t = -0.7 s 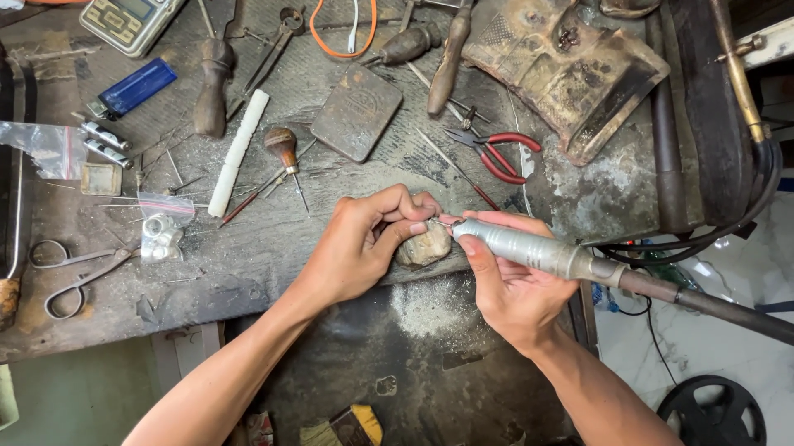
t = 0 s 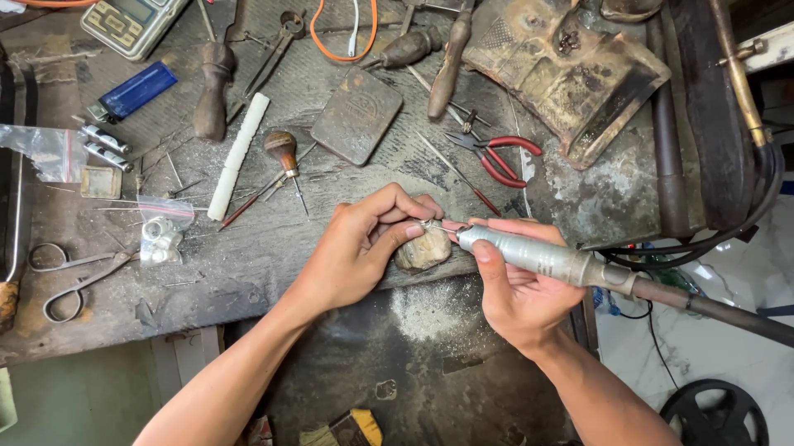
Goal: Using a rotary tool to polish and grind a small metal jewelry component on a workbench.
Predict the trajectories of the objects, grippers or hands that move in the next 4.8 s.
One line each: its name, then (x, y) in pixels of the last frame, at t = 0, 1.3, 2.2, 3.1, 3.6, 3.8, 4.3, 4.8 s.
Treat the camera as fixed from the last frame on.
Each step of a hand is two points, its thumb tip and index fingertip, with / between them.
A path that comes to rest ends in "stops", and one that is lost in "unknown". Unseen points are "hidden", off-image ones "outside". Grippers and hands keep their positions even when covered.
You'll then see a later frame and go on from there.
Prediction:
small metal ring: (429, 225) (419, 207) (426, 221) (412, 201) (415, 208) (425, 220) stops
left hand: (420, 225)/(426, 221) (412, 207)/(424, 190) (420, 223)/(432, 201) (402, 202)/(410, 185) (405, 208)/(417, 194) (420, 223)/(431, 200) (418, 226)/(428, 216) (418, 226)/(424, 223)
right hand: (472, 241)/(487, 223) (487, 237)/(494, 216) (478, 236)/(490, 221) (486, 239)/(496, 221) (488, 237)/(497, 219) (485, 238)/(495, 218) (483, 238)/(497, 221) (476, 240)/(491, 223)

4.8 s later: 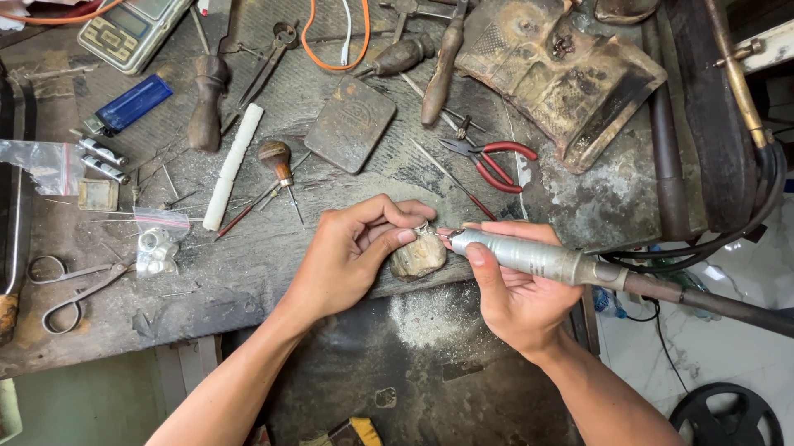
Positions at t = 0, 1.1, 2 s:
left hand: (412, 233)/(418, 230) (413, 233)/(413, 233) (413, 230)/(398, 239)

